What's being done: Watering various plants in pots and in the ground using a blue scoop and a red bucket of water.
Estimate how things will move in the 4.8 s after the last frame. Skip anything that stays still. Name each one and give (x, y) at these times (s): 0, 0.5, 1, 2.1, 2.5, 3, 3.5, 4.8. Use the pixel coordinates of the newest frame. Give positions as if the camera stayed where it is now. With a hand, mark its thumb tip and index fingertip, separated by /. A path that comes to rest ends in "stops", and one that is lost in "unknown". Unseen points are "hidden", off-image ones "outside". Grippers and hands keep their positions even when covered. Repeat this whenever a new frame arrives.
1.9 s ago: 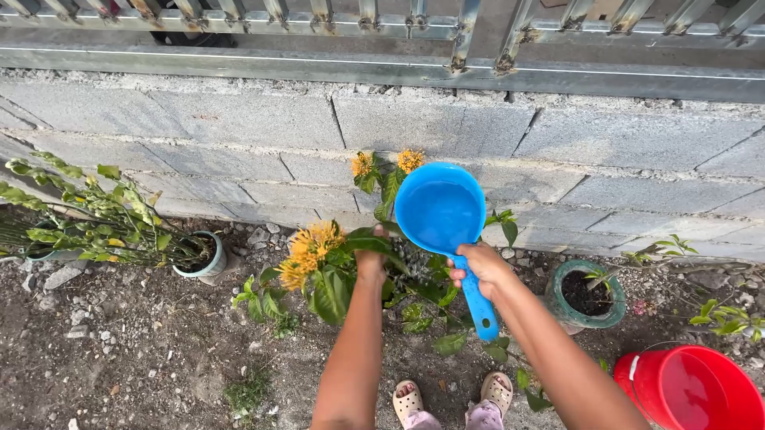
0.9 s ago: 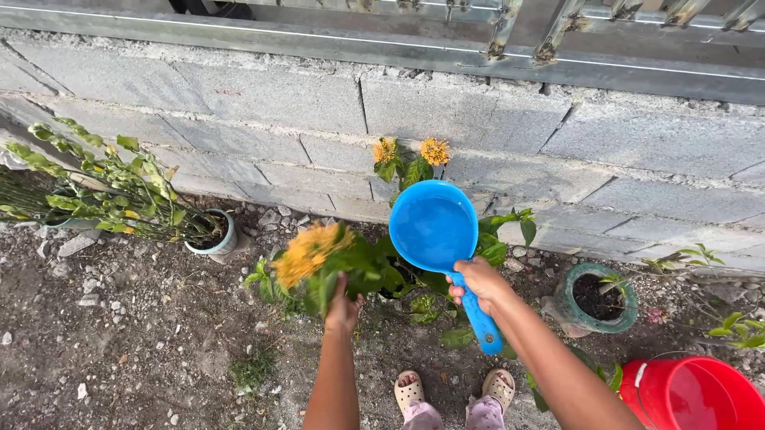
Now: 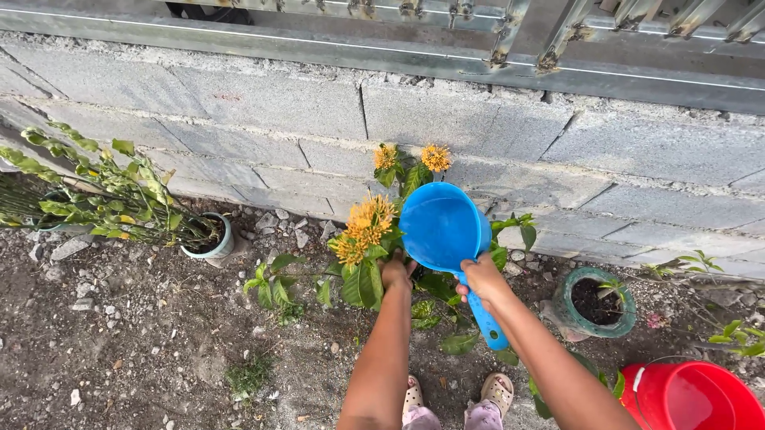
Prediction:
blue plastic water scoop: (446, 238) (468, 222) (455, 159) (330, 212) (327, 214) (349, 202) (343, 194) (339, 186)
left hand: (396, 249)/(379, 259) (440, 246)/(452, 253) (455, 176)/(448, 202) (302, 218)/(302, 207) (304, 215)/(303, 201) (328, 204)/(324, 188) (320, 195)/(317, 177) (314, 191)/(309, 174)
right hand: (465, 262)/(467, 259) (466, 255)/(462, 255) (447, 194)/(443, 199) (368, 291)/(389, 267) (414, 304)/(419, 283) (398, 277)/(406, 259) (389, 254)/(396, 242) (405, 225)/(410, 233)

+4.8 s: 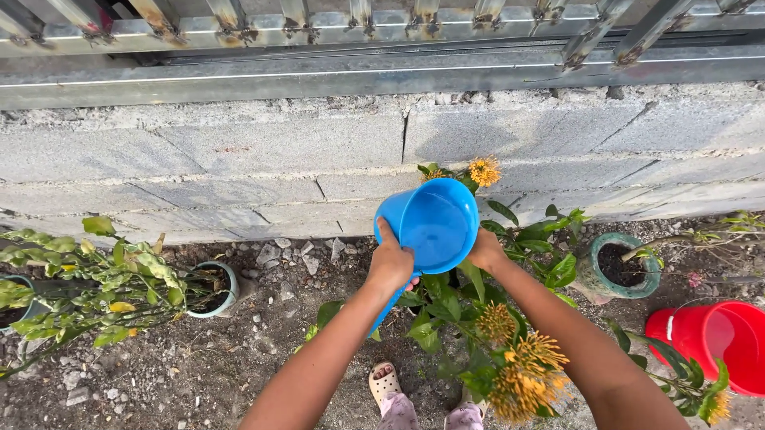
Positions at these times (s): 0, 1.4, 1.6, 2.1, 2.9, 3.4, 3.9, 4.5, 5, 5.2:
blue plastic water scoop: (427, 234) (429, 227) (433, 220) (427, 225) (399, 240) (416, 235) (412, 240) (417, 242) (425, 253) (448, 241)
left hand: (403, 248)/(381, 224) (426, 242)/(392, 223) (420, 235)/(391, 223) (423, 251)/(412, 235) (392, 265)/(367, 241) (407, 252)/(373, 234) (405, 259)/(376, 239) (409, 267)/(396, 249) (412, 270)/(391, 252) (430, 256)/(413, 232)
right hand: (460, 241)/(466, 248) (464, 202)/(464, 199) (454, 188)/(454, 194) (458, 186)/(467, 196) (424, 206)/(437, 192) (427, 218)/(434, 211) (424, 213)/(424, 213) (458, 223)/(448, 217) (475, 201)/(460, 214) (491, 196)/(464, 197)

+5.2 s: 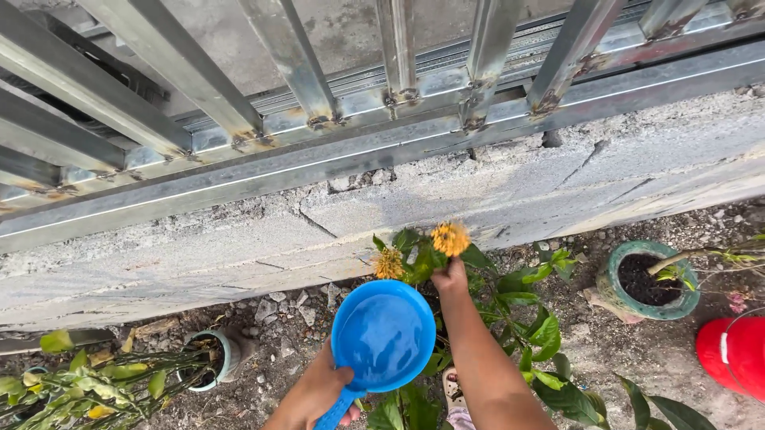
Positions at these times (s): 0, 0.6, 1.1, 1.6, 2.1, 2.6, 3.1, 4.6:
blue plastic water scoop: (379, 344) (396, 324) (398, 335) (374, 343) (325, 365) (322, 369) (353, 354) (327, 369)
left hand: (351, 373)/(340, 334) (377, 350)/(371, 322) (379, 357)/(386, 361) (355, 373)/(349, 353) (308, 396)/(303, 382) (303, 411)/(294, 378) (329, 381)/(302, 351) (303, 405)/(302, 382)
right hand: (456, 248)/(431, 249) (434, 248)/(424, 271) (434, 259)/(421, 269) (449, 253)/(449, 246) (491, 250)/(452, 251) (366, 285)/(370, 273) (378, 281)/(378, 274) (388, 286)/(394, 277)

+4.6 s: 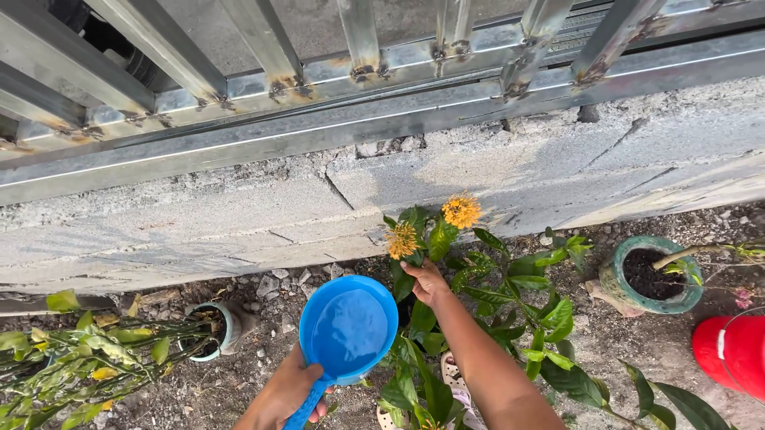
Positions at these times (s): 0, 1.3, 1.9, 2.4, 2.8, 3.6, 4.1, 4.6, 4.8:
blue plastic water scoop: (344, 337) (378, 332) (379, 338) (364, 289) (355, 292) (450, 309) (506, 292) (558, 314) (561, 313)
left hand: (321, 370)/(318, 348) (354, 354)/(330, 327) (345, 359)/(343, 340) (356, 313)/(344, 293) (332, 334)/(333, 296) (439, 382)/(386, 317) (522, 283)/(506, 294) (452, 178)/(454, 184) (490, 188)/(490, 167)
right hand: (400, 263)/(406, 255) (413, 253)/(405, 268) (410, 261)/(428, 274) (392, 224)/(389, 215) (444, 189)/(433, 174) (460, 345)/(462, 285) (530, 324)/(551, 276) (582, 354)/(598, 315) (586, 350)/(603, 308)

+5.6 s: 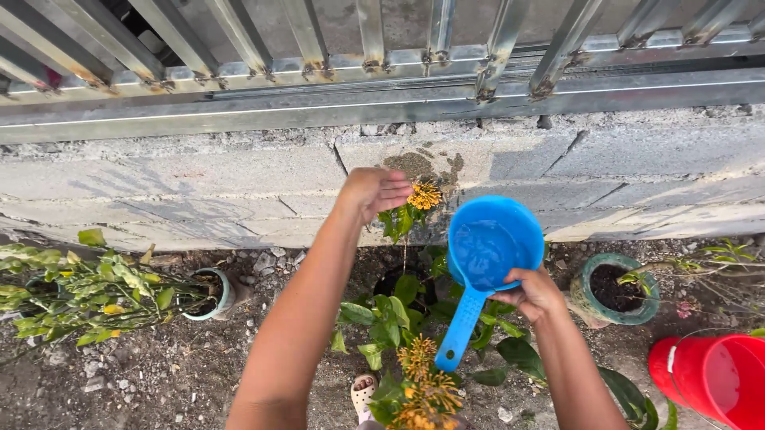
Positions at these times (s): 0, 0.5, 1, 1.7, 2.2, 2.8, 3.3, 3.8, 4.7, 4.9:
blue plastic water scoop: (493, 254) (511, 264) (497, 281) (519, 418) outside outside outside outside (471, 343) (466, 307)
left hand: (392, 172)/(403, 179) (419, 178)/(427, 159) (508, 242)/(507, 251) outside outside outside outside outside (468, 387)/(469, 394) (464, 348)/(464, 351)
right hand: (504, 281)/(521, 255) (526, 289)/(550, 261) (513, 306)/(530, 274) outside/(548, 425) outside outside outside outside (568, 335)/(552, 327) (518, 297)/(514, 303)

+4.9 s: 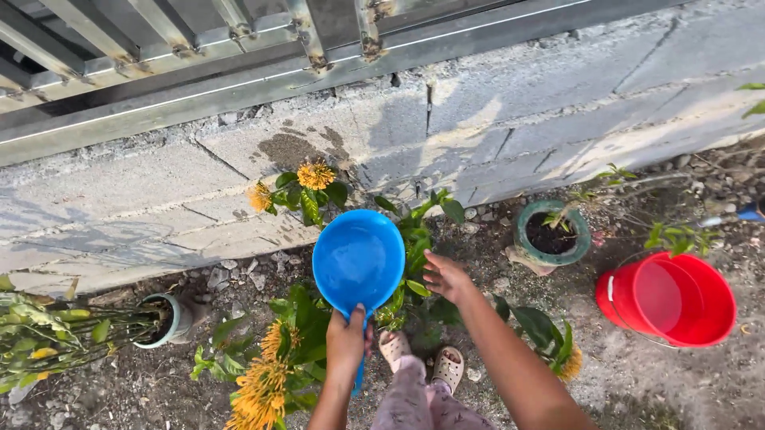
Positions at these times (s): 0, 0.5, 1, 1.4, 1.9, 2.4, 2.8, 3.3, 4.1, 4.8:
blue plastic water scoop: (359, 269) (358, 238) (361, 236) (362, 235) (353, 233) (347, 229) (340, 233) (343, 240) stops
left hand: (360, 306)/(364, 310) (354, 269)/(354, 277) (356, 267)/(356, 278) (358, 266)/(355, 275) (349, 264)/(347, 275) (345, 259)/(347, 271) (338, 266)/(344, 274) (339, 273)/(343, 284) stops
right hand: (424, 252)/(426, 259) (402, 251)/(409, 242) (387, 258)/(410, 236) (388, 249)/(392, 247) (388, 249)/(388, 241) (382, 238)/(383, 239) (385, 225)/(389, 224) (442, 253)/(437, 234) (384, 254)/(382, 250) (395, 251)/(394, 259)

